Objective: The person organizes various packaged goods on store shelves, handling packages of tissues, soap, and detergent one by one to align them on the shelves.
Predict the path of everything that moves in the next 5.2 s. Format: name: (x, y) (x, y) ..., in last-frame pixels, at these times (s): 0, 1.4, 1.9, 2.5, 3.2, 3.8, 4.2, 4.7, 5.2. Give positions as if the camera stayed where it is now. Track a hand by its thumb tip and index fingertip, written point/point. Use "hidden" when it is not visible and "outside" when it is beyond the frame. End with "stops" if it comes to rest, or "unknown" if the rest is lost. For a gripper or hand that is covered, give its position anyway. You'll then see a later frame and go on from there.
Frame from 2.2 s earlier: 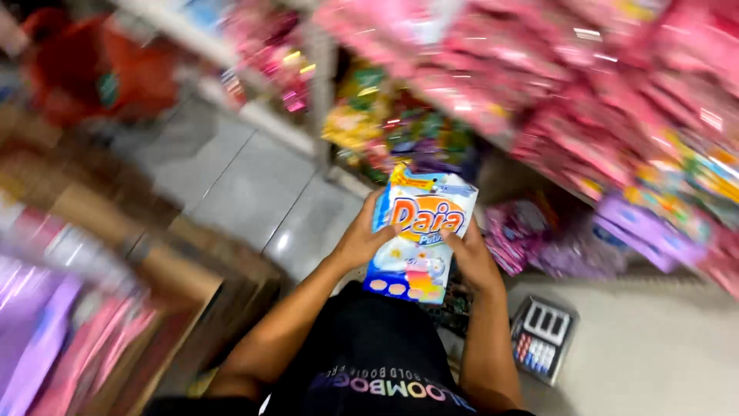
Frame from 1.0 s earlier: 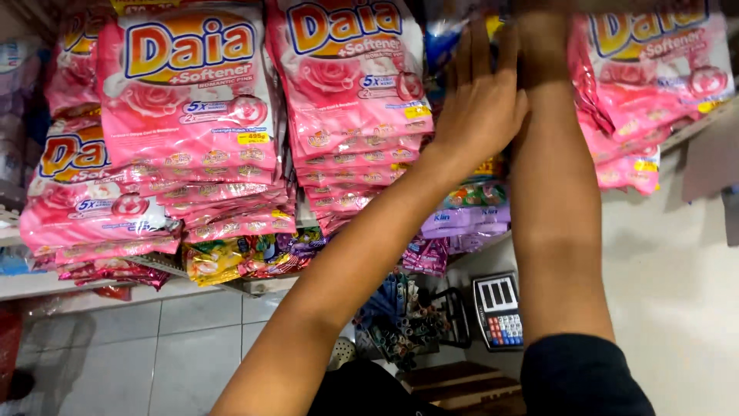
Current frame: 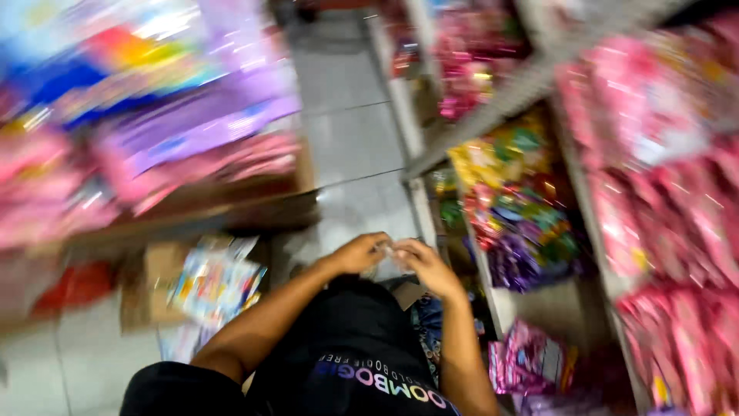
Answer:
white and blue Daia detergent pack: (215, 281) (262, 183) (432, 182) outside outside outside hidden hidden hidden
left hand: (385, 255)/(391, 247) (229, 234)/(205, 240) (411, 199)/(416, 182) (715, 386)/outside outside outside (576, 272)/(602, 249) (239, 268)/(231, 262) (225, 250)/(220, 258)
right hand: (402, 255)/(395, 249) (324, 197)/(329, 198) (480, 201)/(490, 188) outside unknown

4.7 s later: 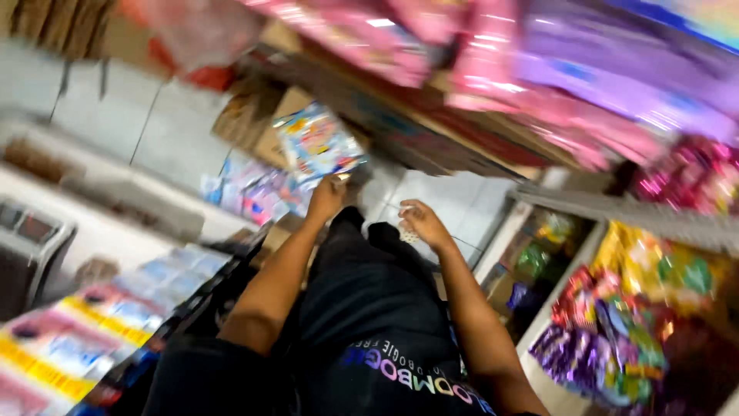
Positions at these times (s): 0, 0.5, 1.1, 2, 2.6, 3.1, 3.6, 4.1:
white and blue Daia detergent pack: (318, 142) (329, 154) (420, 208) outside hidden hidden hidden hidden
left hand: (348, 186)/(342, 177) (336, 163)/(325, 166) (403, 224)/(410, 210) outside outside outside (494, 288)/(494, 285) (334, 183)/(331, 185)
right hand: (405, 213)/(401, 205) (376, 212)/(374, 207) (429, 226)/(428, 219) outside outside outside (492, 296)/(483, 289) (391, 191)/(389, 191)

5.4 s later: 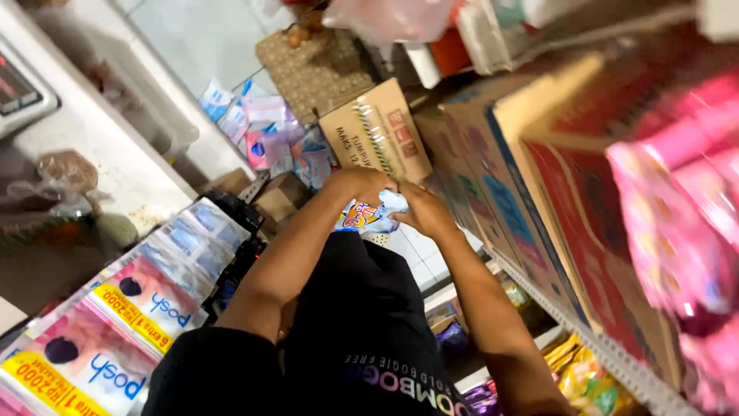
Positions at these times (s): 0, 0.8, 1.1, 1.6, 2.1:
white and blue Daia detergent pack: (369, 213) outside outside outside outside
left hand: (374, 206)/(391, 193) outside outside outside outside
right hand: (392, 217)/(398, 192) outside outside outside outside

